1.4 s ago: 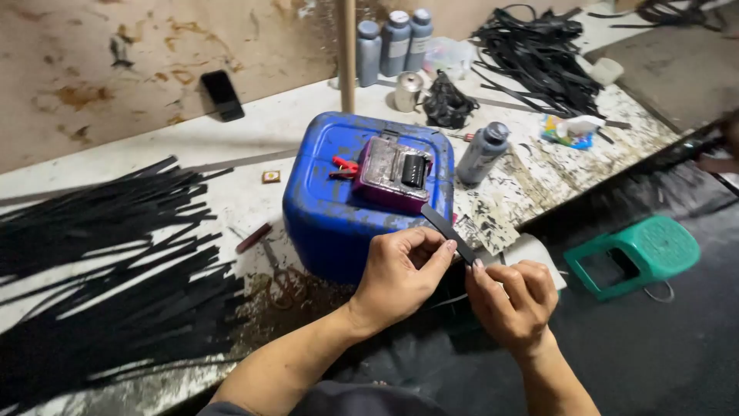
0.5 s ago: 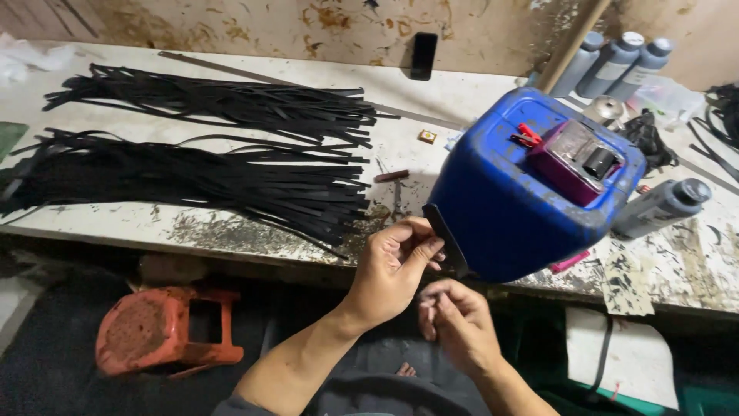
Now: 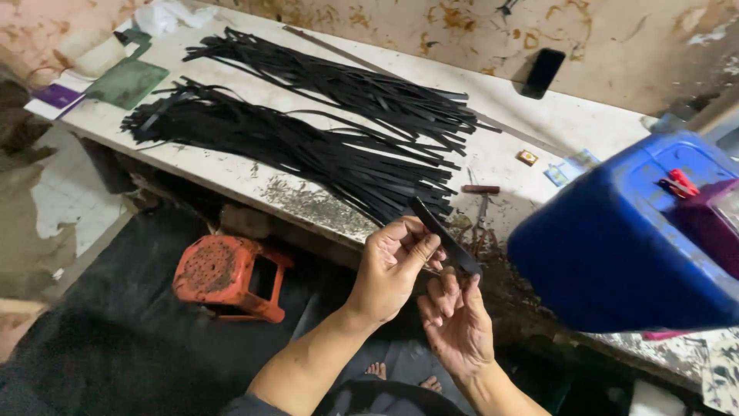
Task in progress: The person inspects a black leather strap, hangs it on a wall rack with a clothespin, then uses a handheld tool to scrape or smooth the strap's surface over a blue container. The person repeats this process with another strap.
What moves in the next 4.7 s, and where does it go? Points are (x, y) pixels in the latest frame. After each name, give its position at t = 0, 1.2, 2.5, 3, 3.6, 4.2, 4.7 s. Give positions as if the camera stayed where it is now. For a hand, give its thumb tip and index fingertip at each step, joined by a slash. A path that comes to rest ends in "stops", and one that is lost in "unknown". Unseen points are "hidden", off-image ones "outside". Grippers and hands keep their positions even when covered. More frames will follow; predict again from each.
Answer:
black leather strap: (446, 240) (333, 261) (277, 310) (278, 319) (271, 326) (259, 338) (268, 340)
left hand: (439, 239)/(438, 245) (365, 283)/(366, 293) (326, 307)/(329, 304) (312, 315)/(318, 314) (306, 334)/(306, 324) (282, 339)/(286, 335) (300, 343)/(296, 337)
right hand: (476, 273)/(448, 273) (393, 284)/(389, 291) (356, 295)/(355, 300) (352, 298)/(348, 302) (345, 302)/(345, 304) (340, 304)/(339, 307) (342, 312)/(340, 312)

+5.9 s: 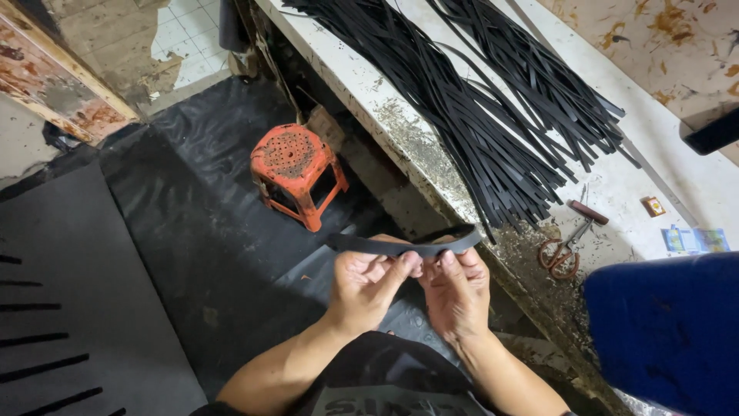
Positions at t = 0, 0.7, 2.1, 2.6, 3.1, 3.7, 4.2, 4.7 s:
black leather strap: (387, 247) (377, 248) (380, 250) (381, 252) (388, 254) (399, 248) (412, 240) (428, 230)
left hand: (414, 257)/(417, 254) (413, 259)/(416, 258) (395, 260)/(400, 257) (402, 267)/(407, 265) (421, 266)/(420, 258) (411, 255)/(413, 256) (439, 252)/(438, 245) (410, 244)/(413, 253)
right hand: (445, 252)/(440, 248) (441, 249)/(438, 249) (467, 248)/(465, 244) (465, 246)/(463, 245) (459, 251)/(459, 248) (486, 243)/(488, 242) (496, 237)/(495, 238) (552, 234)/(550, 237)

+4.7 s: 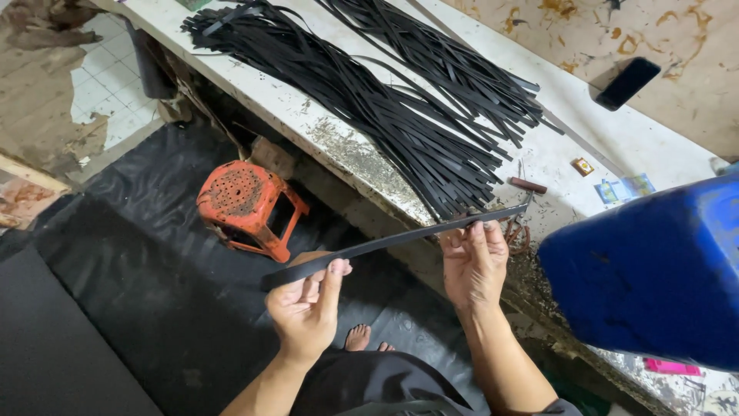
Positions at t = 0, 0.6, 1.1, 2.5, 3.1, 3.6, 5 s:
black leather strap: (358, 250) (360, 260) (360, 262) (359, 270) (361, 252) (371, 251) (393, 240)
left hand: (340, 269)/(347, 276) (340, 273)/(344, 267) (340, 271)/(340, 265) (345, 279)/(348, 273) (348, 264)/(350, 260) (351, 267)/(355, 266) (358, 258)/(362, 259)
right hand: (476, 225)/(475, 228) (480, 229)/(484, 221) (480, 230)/(480, 228) (480, 225)/(483, 225) (502, 222)/(499, 227) (501, 228)/(500, 232) (510, 231)/(507, 239)

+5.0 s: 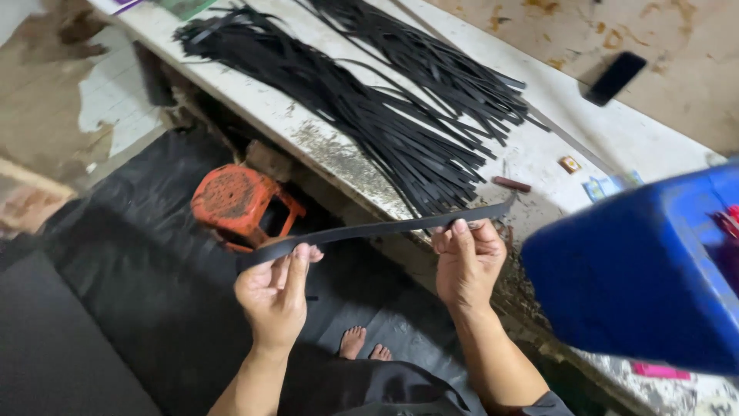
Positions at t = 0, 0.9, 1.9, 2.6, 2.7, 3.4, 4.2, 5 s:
black leather strap: (341, 233) (192, 207) (55, 111) outside outside outside outside outside
left hand: (305, 251)/(310, 252) (151, 233)/(158, 235) (21, 147)/(21, 145) outside outside outside outside outside
right hand: (459, 222)/(457, 231) (311, 154)/(318, 161) (143, 56)/(149, 60) (82, 7)/(92, 12) outside/(89, 3) outside unknown

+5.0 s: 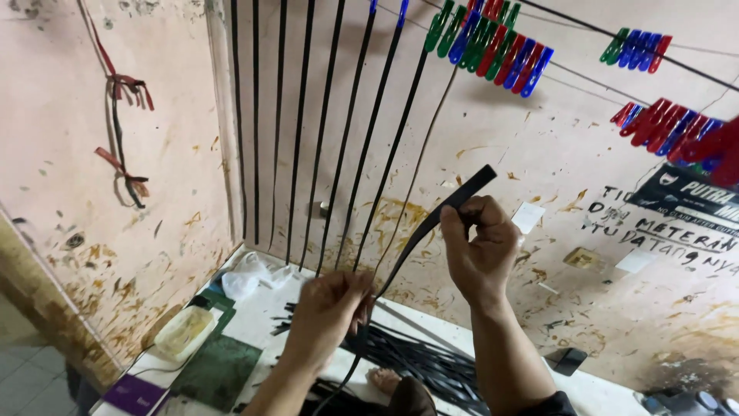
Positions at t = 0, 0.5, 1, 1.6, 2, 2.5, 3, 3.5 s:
black leather strap: (383, 289) (372, 250) (399, 189) (406, 167) (419, 157) (439, 156) (442, 154) (443, 141)
green clothespin: hidden hidden (449, 63) (479, 58) (485, 58) (491, 54) (484, 55) (484, 53)
bunch of blue and green clothespins: hidden hidden (471, 65) (484, 65) (511, 77) (518, 77) stops
left hand: (369, 282)/(372, 306) (442, 160)/(430, 161) (431, 129)/(429, 132) (441, 111)/(436, 119) (449, 108)/(444, 114) (466, 99)/(462, 106) (465, 86)/(463, 91) (467, 77)/(459, 83)
right hand: (450, 208)/(453, 224) (444, 173)/(445, 187) (476, 119)/(482, 123) (480, 72)/(493, 40) (509, 88)/(525, 49) (487, 60)/(499, 50) (487, 55)/(490, 58) (496, 86)/(498, 89)

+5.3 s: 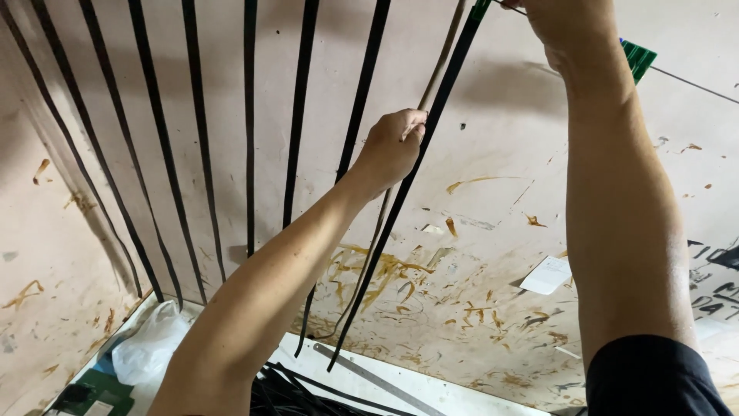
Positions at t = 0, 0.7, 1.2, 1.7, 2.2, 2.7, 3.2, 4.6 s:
black leather strap: (402, 196) (399, 210) (409, 182) (385, 196) stops
left hand: (419, 127)/(425, 117) (411, 164)/(415, 148) (406, 184)/(405, 162) (402, 283)/(407, 253) outside outside outside outside
right hand: (519, 2)/(541, 12) (567, 64)/(573, 29) (542, 82)/(580, 32) (448, 252)/(471, 210) outside outside outside outside

